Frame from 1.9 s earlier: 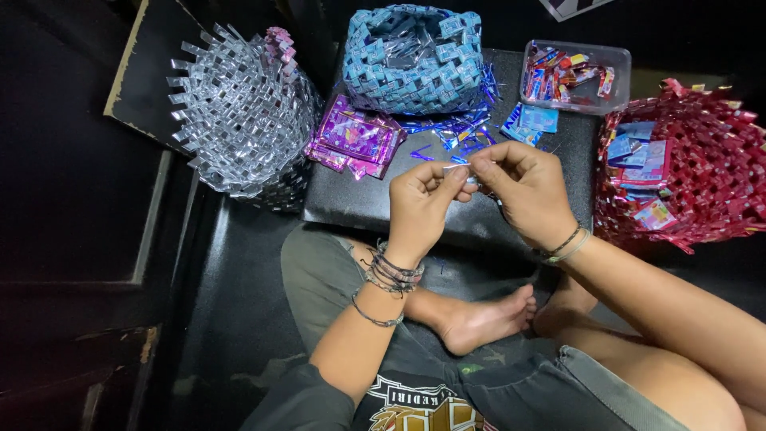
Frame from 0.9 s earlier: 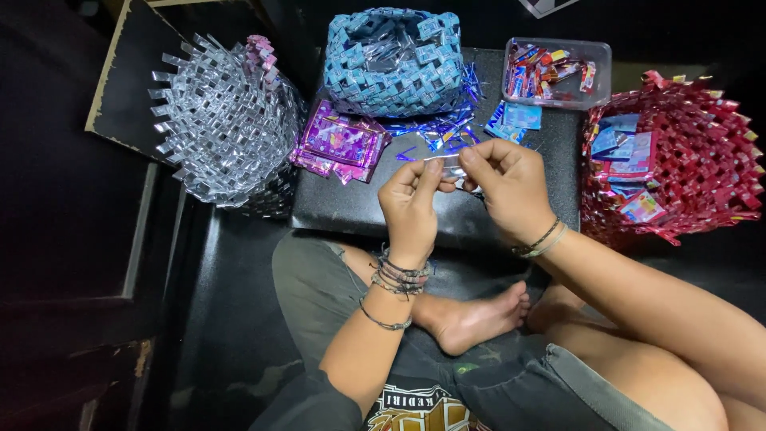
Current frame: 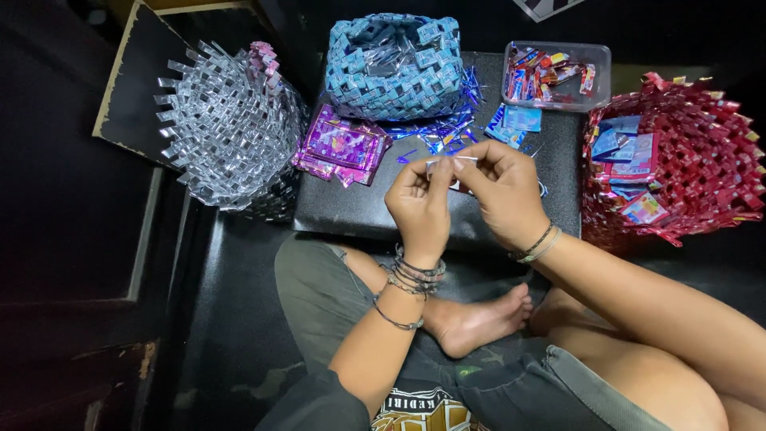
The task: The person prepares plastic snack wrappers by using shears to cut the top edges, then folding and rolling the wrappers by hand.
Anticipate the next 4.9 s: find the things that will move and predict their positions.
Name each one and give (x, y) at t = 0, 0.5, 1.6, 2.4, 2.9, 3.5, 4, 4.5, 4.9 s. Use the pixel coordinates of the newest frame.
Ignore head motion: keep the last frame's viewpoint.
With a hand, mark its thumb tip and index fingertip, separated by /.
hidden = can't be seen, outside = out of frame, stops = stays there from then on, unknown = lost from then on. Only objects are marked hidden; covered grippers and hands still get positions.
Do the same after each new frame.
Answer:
small silver and blue foil wrapper: (451, 162) (441, 166) (440, 172) (453, 175) (445, 180) (437, 184) (440, 189) (431, 198) (439, 198)
left hand: (447, 158)/(448, 164) (420, 152)/(434, 164) (422, 161)/(435, 174) (446, 187)/(453, 173) (442, 186)/(444, 177) (432, 180)/(437, 186) (437, 184)/(442, 192) (415, 181)/(425, 185) (411, 187)/(427, 178)
right hand: (456, 163)/(455, 159) (457, 162)/(449, 157) (452, 167)/(448, 171) (471, 166)/(464, 161) (463, 168)/(452, 165) (454, 180)/(440, 166) (448, 184)/(450, 180) (440, 200)/(445, 210) (438, 217)/(455, 193)

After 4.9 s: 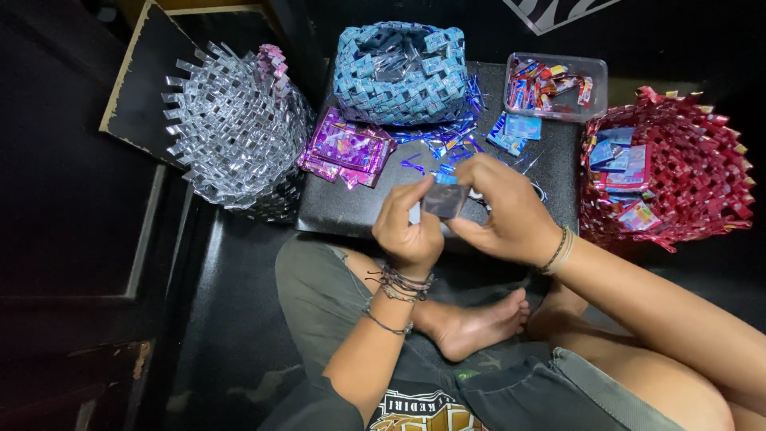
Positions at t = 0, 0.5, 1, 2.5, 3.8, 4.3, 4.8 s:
small silver and blue foil wrapper: (444, 199) (484, 184) (491, 176) (468, 238) (465, 205) (473, 216) (462, 207)
left hand: (418, 187)/(433, 178) (450, 179)/(464, 182) (469, 174)/(470, 169) (464, 251)/(446, 241) (444, 204)/(449, 209) (459, 215)/(458, 215) (459, 206)/(452, 208)
right hand: (442, 217)/(459, 194) (492, 172)/(489, 152) (500, 165)/(514, 159) (485, 254)/(489, 243) (488, 209)/(482, 201) (488, 207)/(484, 208) (475, 215)/(470, 202)

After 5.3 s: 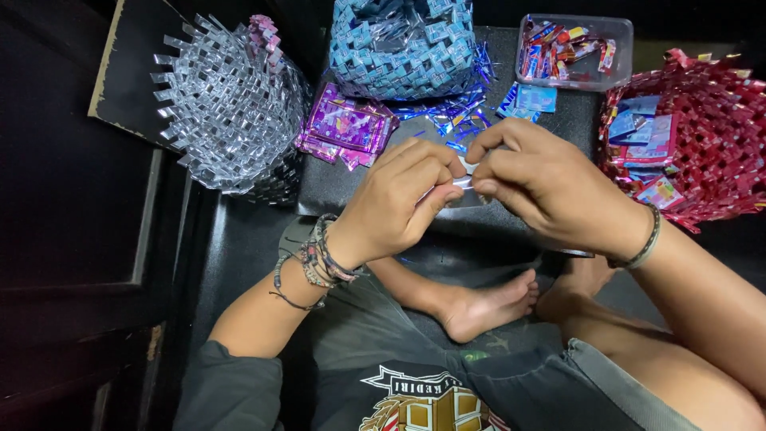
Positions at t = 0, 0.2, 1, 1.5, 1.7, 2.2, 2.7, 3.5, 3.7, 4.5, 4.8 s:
small silver and blue foil wrapper: (467, 188) (460, 182) (463, 192) (475, 166) (468, 162) (459, 164) (461, 159) (466, 173) (464, 174) (462, 179) (462, 180)
left hand: (458, 190)/(444, 192) (451, 184)/(440, 188) (434, 199)/(441, 152) (466, 181)/(466, 174) (461, 175)/(463, 173) (443, 166)/(450, 168) (462, 178)/(452, 155) (451, 175)/(454, 163) (449, 176)/(450, 168) (445, 180)/(454, 168) (438, 189)/(459, 174)
right hand: (483, 188)/(482, 189) (505, 165)/(477, 152) (494, 193)/(491, 193) (493, 182)/(490, 154) (479, 179)/(473, 167) (478, 169)/(477, 165) (461, 189)/(460, 134) (479, 182)/(474, 164) (480, 184)/(474, 168) stops

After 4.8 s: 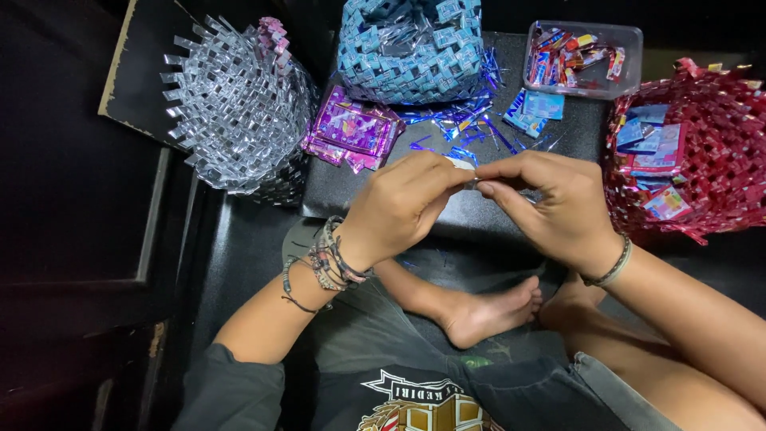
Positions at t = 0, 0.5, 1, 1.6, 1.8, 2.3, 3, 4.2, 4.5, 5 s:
left hand: (448, 191)/(469, 176) (461, 178)/(465, 177) (450, 175)/(450, 179) (448, 182)/(457, 167) (466, 186)/(459, 163) (468, 183)/(468, 173) (453, 186)/(458, 183) (478, 169)/(477, 164) (473, 168)/(474, 169) (467, 174)/(469, 173)
right hand: (489, 187)/(483, 175) (489, 176)/(486, 175) (490, 175)/(486, 175) (485, 183)/(488, 191) (486, 184)/(487, 186) (482, 188)/(480, 184) (485, 197)/(491, 167) (487, 167)/(493, 167) (497, 156)/(494, 168) (487, 166)/(490, 176)

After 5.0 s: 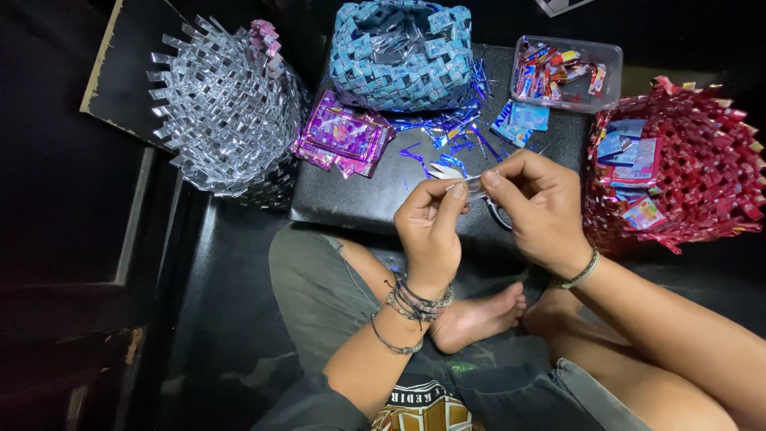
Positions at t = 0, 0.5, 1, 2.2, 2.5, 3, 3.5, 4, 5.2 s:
small silver and blue foil wrapper: (469, 187) (468, 189) (471, 195) (474, 189) (471, 196) (473, 197) (481, 197) (480, 197) (475, 194)
left hand: (466, 186)/(468, 185) (455, 190)/(457, 188) (459, 193)/(460, 194) (470, 198)/(466, 192) (468, 201)/(469, 193) (478, 200)/(473, 181) (475, 202)/(477, 191) (457, 204)/(465, 189) (457, 212)/(451, 184)
right hand: (485, 178)/(488, 188) (492, 174)/(478, 178) (476, 198)/(477, 194) (478, 204)/(478, 175) (488, 203)/(486, 186) (483, 209)/(481, 191) (493, 208)/(494, 191) (504, 204)/(494, 189) (495, 208)/(484, 163)

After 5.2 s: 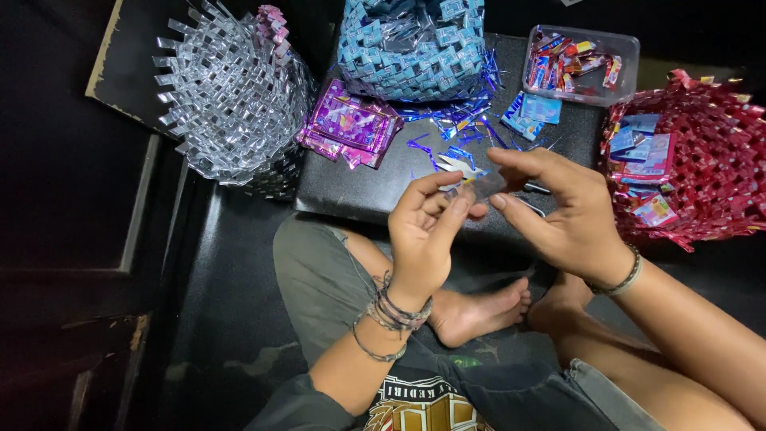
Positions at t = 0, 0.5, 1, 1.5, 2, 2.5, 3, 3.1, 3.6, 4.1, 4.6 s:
small silver and blue foil wrapper: (482, 187) (480, 191) (472, 199) (474, 207) (474, 200) (470, 211) (465, 231) (463, 233) (460, 241) (477, 237) (497, 200)
left hand: (464, 205)/(458, 176) (474, 215)/(471, 187) (458, 207)/(470, 209) (461, 219)/(469, 200) (457, 211)/(467, 197) (453, 218)/(459, 211) (446, 227)/(437, 226) (442, 239)/(430, 230) (444, 253)/(427, 240) (434, 238)/(438, 218) (482, 214)/(482, 216)
right hand: (502, 202)/(492, 156) (498, 198)/(487, 170) (498, 211)/(492, 203) (492, 214)/(490, 205) (493, 208)/(490, 198) (487, 228)/(474, 210) (476, 233)/(494, 235) (479, 241)/(498, 236) (482, 251)/(490, 247) (506, 249)/(512, 252) (516, 221)/(531, 219)

